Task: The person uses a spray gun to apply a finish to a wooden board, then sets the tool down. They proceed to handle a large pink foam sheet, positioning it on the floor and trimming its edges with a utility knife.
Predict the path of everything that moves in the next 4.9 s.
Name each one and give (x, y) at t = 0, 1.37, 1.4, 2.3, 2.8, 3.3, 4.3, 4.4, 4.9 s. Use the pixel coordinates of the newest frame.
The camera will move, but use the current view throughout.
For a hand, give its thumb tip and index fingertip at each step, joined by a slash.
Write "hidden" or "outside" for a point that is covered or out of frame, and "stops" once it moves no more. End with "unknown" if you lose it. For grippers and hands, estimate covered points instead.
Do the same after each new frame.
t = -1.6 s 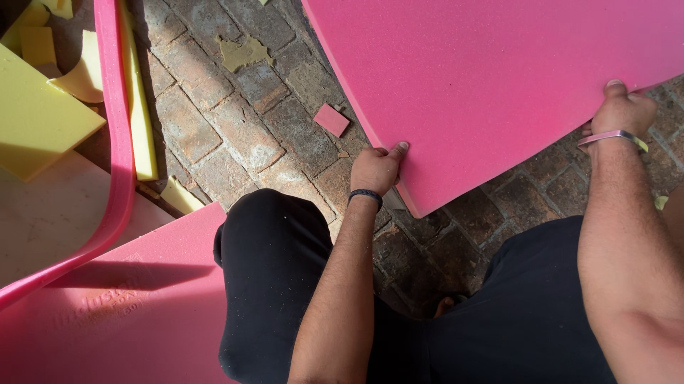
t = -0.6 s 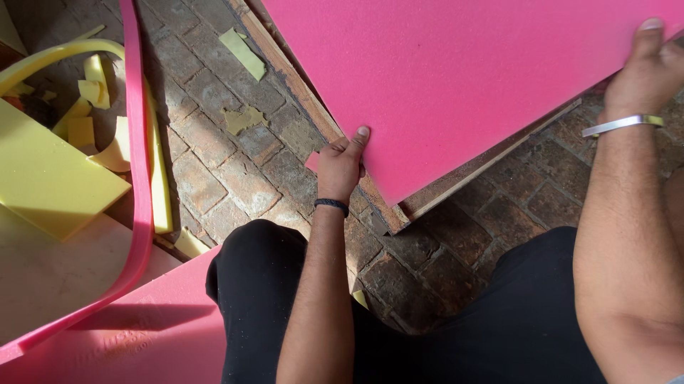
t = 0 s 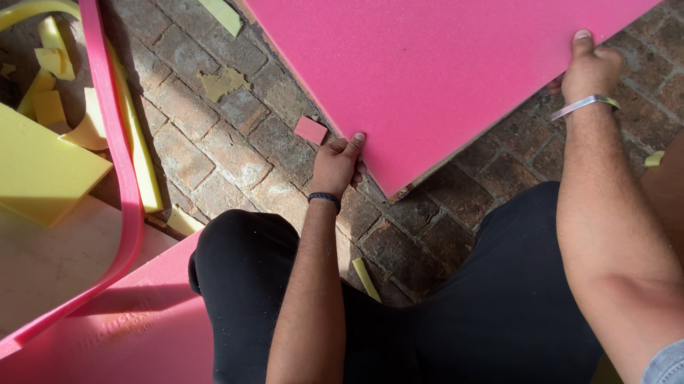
large pink foam sheet: (427, 53) (394, 75) (395, 74) (441, 34) outside outside outside outside outside
left hand: (360, 134)/(361, 158) (363, 153)/(363, 174) (363, 153)/(363, 173) (369, 143)/(371, 162) (345, 110)/(344, 136) (326, 91)/(306, 93) (446, 174)/(448, 113) (445, 181)/(445, 117) (473, 149)/(501, 96)
right hand: (587, 24)/(560, 50) (570, 53)/(553, 73) (570, 53)/(553, 74) (557, 47)/(545, 69) (568, 48)/(558, 71) (567, 47)/(558, 72) (544, 73)/(531, 101) (544, 73)/(530, 105) (565, 66)/(551, 98)

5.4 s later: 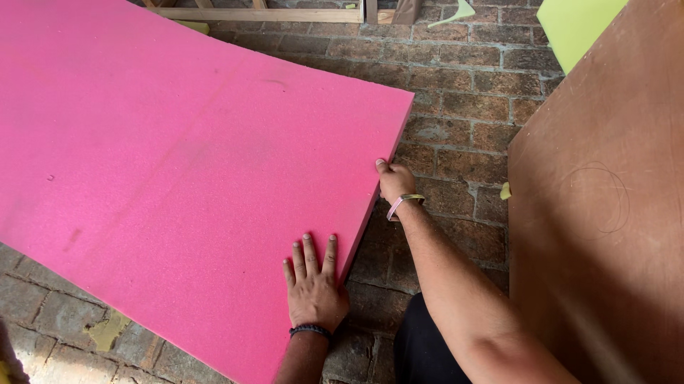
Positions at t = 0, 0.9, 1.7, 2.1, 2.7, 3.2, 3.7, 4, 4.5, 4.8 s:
large pink foam sheet: (150, 160) (121, 116) stops
left hand: (337, 284)/(329, 233) (198, 288)/(161, 281) (181, 328)/(171, 315) (72, 360)/(85, 344) outside/(14, 259) (39, 227)/(44, 228) outside outside outside outside
right hand: (374, 155)/(374, 177) (252, 225)/(256, 183) (226, 267)/(226, 222) (106, 300)/(112, 270) outside (23, 221)/outside (25, 235)/(15, 203) (8, 237)/(9, 207) outside outside

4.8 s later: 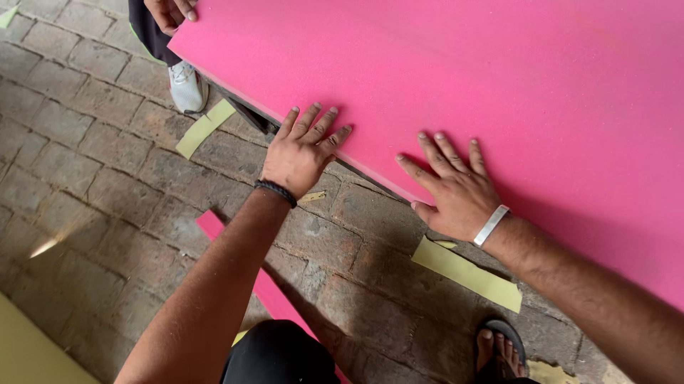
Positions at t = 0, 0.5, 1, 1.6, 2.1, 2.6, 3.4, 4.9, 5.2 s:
left hand: (335, 155)/(351, 126) (319, 144)/(343, 121) (286, 95)/(241, 70) (210, 34)/(177, 24) (246, 44)/(214, 15) (360, 116)/(351, 72) (490, 230)/(489, 173) outside outside
right hand: (413, 210)/(402, 156) (360, 169)/(361, 111) (360, 163)/(360, 107) (361, 169)/(362, 109) (357, 172)/(359, 109) (357, 182)/(366, 124) (627, 289)/(678, 247) outside outside

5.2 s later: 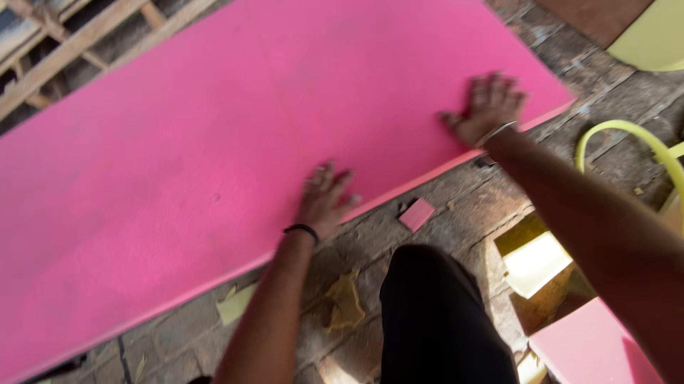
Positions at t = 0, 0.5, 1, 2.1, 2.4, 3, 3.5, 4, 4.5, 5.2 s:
left hand: (359, 199)/(344, 163) (276, 219)/(244, 194) (197, 247)/(163, 228) (68, 294)/(47, 278) (79, 296)/(51, 283) (79, 293)/(48, 277) (64, 310)/(44, 299) outside/(40, 367) outside/(32, 355) outside
right hand: (430, 109)/(472, 65) (288, 215)/(286, 173) (230, 250)/(232, 199) (178, 317)/(163, 257) (188, 318)/(173, 257) (170, 283)/(168, 235) (7, 339)/(14, 310) outside outside outside

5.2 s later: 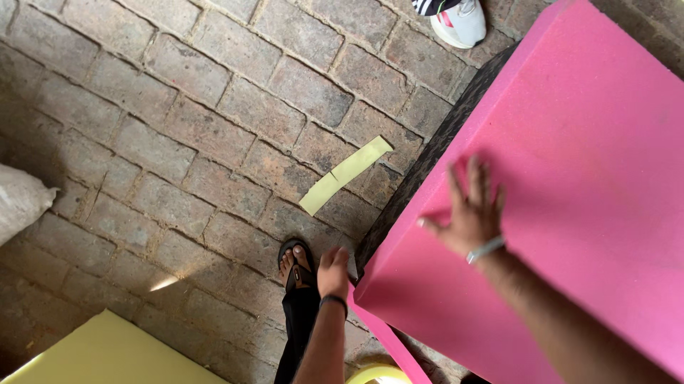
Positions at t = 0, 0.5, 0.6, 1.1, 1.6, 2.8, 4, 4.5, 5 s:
left hand: (343, 245)/(341, 242) (424, 199)/(406, 194) (421, 200)/(407, 194) (416, 202)/(404, 185) (501, 191)/(502, 148) (594, 101)/(559, 101) (665, 158)/(668, 138) (638, 151)/(618, 132) outside/(680, 186)
right hand: (420, 220)/(450, 162) (422, 205)/(448, 145) (432, 206)/(455, 139) (462, 150)/(515, 78) (632, 150)/(678, 118) (669, 176)/(656, 187) outside outside outside

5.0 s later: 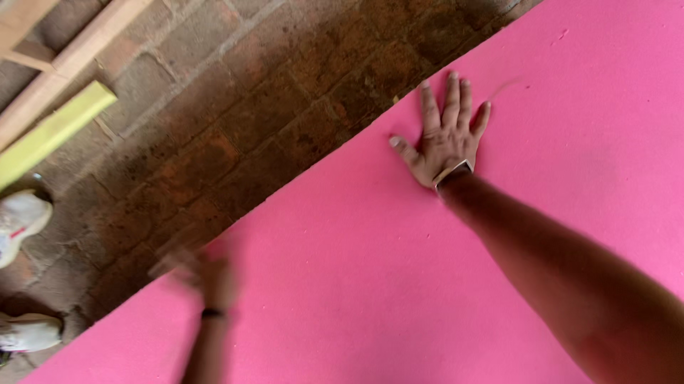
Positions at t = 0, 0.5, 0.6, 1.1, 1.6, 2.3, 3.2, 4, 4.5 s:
left hand: (229, 234)/(190, 245) (628, 87)/(531, 13) (612, 90)/(516, 20) (586, 109)/(499, 42) (584, 111)/(495, 47) outside outside outside outside
right hand: (388, 137)/(427, 80) (508, 132)/(527, 70) (514, 137)/(523, 77) (622, 64)/(666, 6) (603, 69)/(645, 14) outside outside outside outside

